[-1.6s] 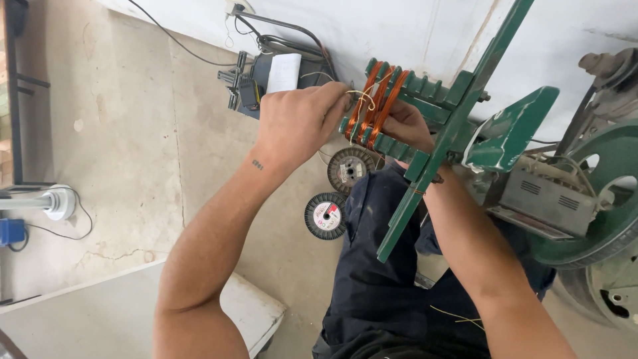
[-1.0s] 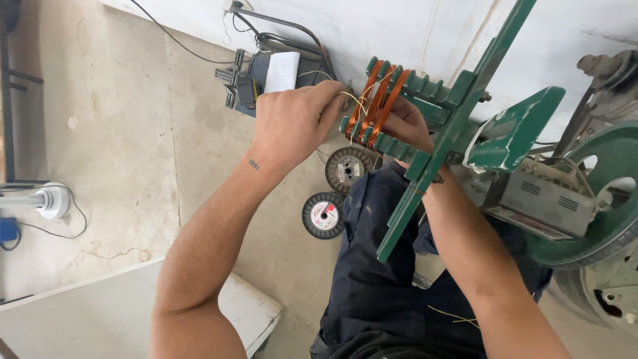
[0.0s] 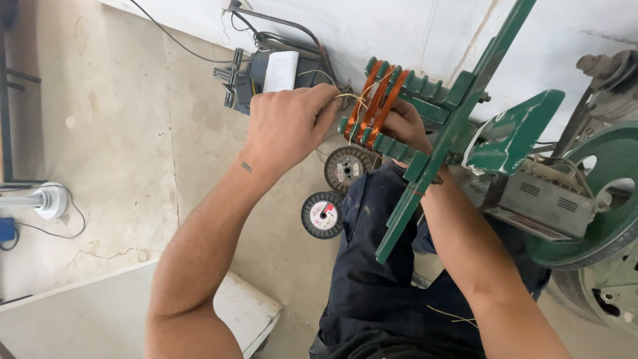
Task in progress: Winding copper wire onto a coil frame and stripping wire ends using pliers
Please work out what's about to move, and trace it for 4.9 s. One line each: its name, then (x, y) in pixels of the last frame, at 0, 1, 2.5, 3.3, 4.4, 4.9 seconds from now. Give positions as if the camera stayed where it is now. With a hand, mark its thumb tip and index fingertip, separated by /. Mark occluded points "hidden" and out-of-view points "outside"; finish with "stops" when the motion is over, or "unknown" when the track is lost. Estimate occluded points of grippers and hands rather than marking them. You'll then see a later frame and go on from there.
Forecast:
thin yellow tie string: (357, 97) hidden (370, 123) hidden (355, 107) (354, 115)
left hand: (331, 102)/(335, 97) (354, 105)/(351, 128) (358, 127)/(357, 121) (362, 122)/(356, 123) (358, 114)/(358, 112) (351, 121)/(352, 116)
right hand: (371, 112)/(375, 121) (379, 125)/(375, 129) (384, 131)/(382, 135) (380, 127)/(387, 141) (468, 69)/(459, 48) (372, 128)/(374, 112)

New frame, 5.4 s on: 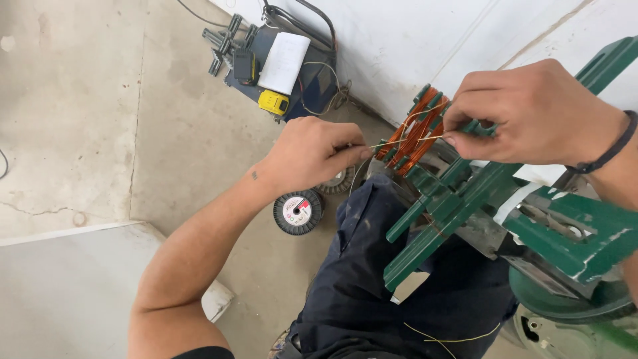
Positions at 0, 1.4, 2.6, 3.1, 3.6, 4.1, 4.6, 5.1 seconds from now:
thin yellow tie string: (407, 141) (412, 144) (426, 134) (418, 127) (413, 131) (418, 131) (421, 134) (425, 136)
left hand: (369, 148)/(360, 155) (380, 122)/(371, 126) (405, 127)/(412, 133) (419, 143)/(421, 139) (412, 138)/(418, 135) (409, 129)/(414, 132) (404, 124)/(407, 125) (417, 125)/(419, 123)
right hand: (454, 137)/(454, 130) (461, 134)/(456, 124) (447, 140)/(438, 125) (440, 132)/(424, 109) (431, 137)/(426, 130) (427, 137)/(413, 111) (444, 144)/(444, 146) (456, 147)/(453, 146)

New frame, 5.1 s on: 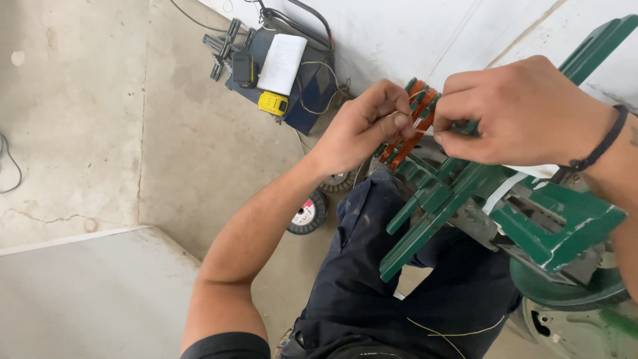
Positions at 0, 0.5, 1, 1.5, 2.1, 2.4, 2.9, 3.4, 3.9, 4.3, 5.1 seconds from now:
thin yellow tie string: (416, 127) (411, 123) (401, 126) (404, 130) (402, 127) (404, 126) (407, 125) (401, 127) hidden hidden hidden
thin yellow tie string: (472, 333) (472, 333) (472, 333) (472, 333) (472, 333) (472, 333) (472, 333) (472, 333) (472, 333) (493, 357) (445, 311)
left hand: (401, 114)/(404, 112) (406, 126)/(407, 106) (398, 129)/(397, 127) (397, 129)/(401, 128) (386, 120)/(392, 124) (402, 121)/(404, 125) (401, 144)/(394, 150) (358, 241)/(359, 243) (471, 356)/(475, 351) (480, 326)/(483, 321) (488, 302)/(488, 314)
right hand: (445, 135)/(442, 134) (433, 128)/(426, 117) (418, 124)/(409, 110) (417, 133)/(414, 124) (418, 129)/(409, 117) (413, 123)/(405, 115) (434, 77)/(443, 89) outside/(635, 317) outside/(527, 352) outside (438, 345)/(443, 342)

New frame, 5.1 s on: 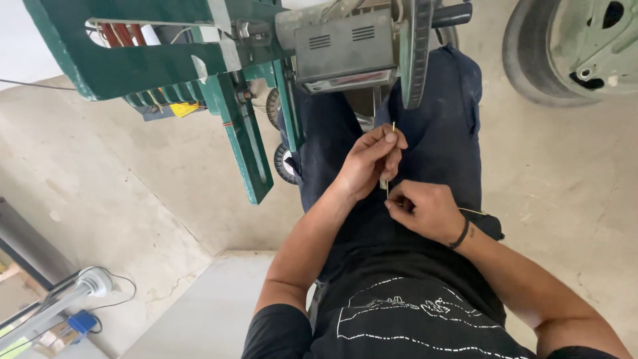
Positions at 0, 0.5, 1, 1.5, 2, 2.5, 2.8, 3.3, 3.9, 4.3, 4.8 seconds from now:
thin yellow tie string: (389, 165) (399, 176) (395, 160) (389, 156) (383, 159) (383, 164) (368, 168) (298, 208) (328, 182) (346, 166) (356, 174)
thin yellow string strand: hidden hidden hidden hidden hidden hidden (392, 156) (407, 156) (424, 156) (430, 133) (430, 133)
left hand: (392, 133)/(405, 142) (397, 179)/(401, 183) (386, 160)/(389, 164) (379, 158)/(384, 156) (375, 159)/(378, 147) (366, 163)/(368, 161) (340, 171)/(347, 171) (286, 229)/(288, 228) (368, 176)/(354, 182) (307, 162)/(344, 161) (304, 178)/(344, 169)
right hand: (388, 201)/(393, 195) (404, 163)/(409, 184) (404, 163)/(405, 156) (393, 162)/(391, 152) (383, 160)/(384, 155) (386, 163)/(388, 163) (408, 146)/(408, 147) (501, 109)/(498, 106) (473, 145)/(472, 148) (525, 147)/(515, 129) (357, 183)/(350, 164)

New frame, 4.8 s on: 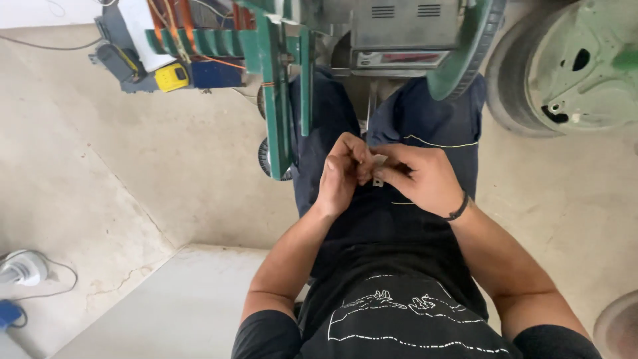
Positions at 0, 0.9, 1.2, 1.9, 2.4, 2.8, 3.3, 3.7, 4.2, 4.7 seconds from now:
green winding frame with copper coils: (261, 25) (261, 25) (261, 25) outside outside outside outside outside outside outside
thin yellow tie string: (371, 163) (315, 188) (294, 187) outside outside outside outside outside outside (154, 11)
left hand: (327, 158)/(363, 155) (252, 188)/(258, 172) (335, 203)/(332, 173) outside/(91, 20) outside outside outside outside outside (112, 49)/(105, 71)
right hand: (375, 171)/(370, 150) (358, 195)/(361, 196) (341, 205)/(353, 202) (285, 23)/(259, 19) outside outside (225, 0)/(213, 17) unknown

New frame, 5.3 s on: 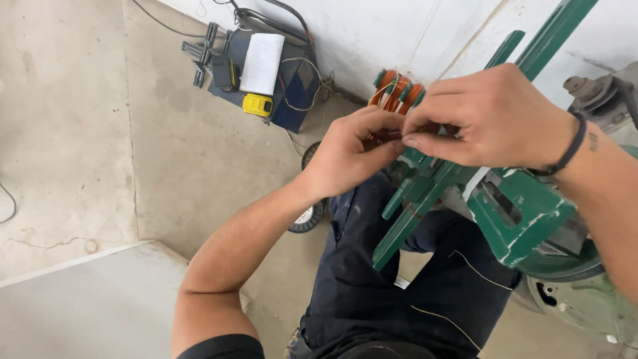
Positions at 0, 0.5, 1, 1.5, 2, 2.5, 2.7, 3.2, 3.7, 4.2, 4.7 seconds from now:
thin yellow tie string: (397, 137) (390, 121) (390, 126) (399, 121) (387, 126) (395, 128) (389, 132) (389, 132) (395, 119) (400, 122) (382, 124)
left hand: (403, 141)/(408, 133) (392, 126)/(401, 120) (396, 130)/(398, 128) (397, 124)/(395, 131) (383, 153)/(380, 159) (396, 132)/(386, 106) (392, 136)/(389, 128) (386, 135)/(382, 138) (391, 120)/(385, 126) (387, 127)/(387, 133) (370, 143)/(378, 152)
right hand: (410, 139)/(410, 129) (405, 130)/(404, 120) (405, 143)/(413, 139) (404, 125)/(394, 112) (413, 75)/(431, 85) (406, 135)/(411, 126) (398, 137)/(400, 125) (402, 138)/(407, 134) (401, 126)/(380, 106) (416, 109)/(417, 114) (425, 71)/(438, 80)

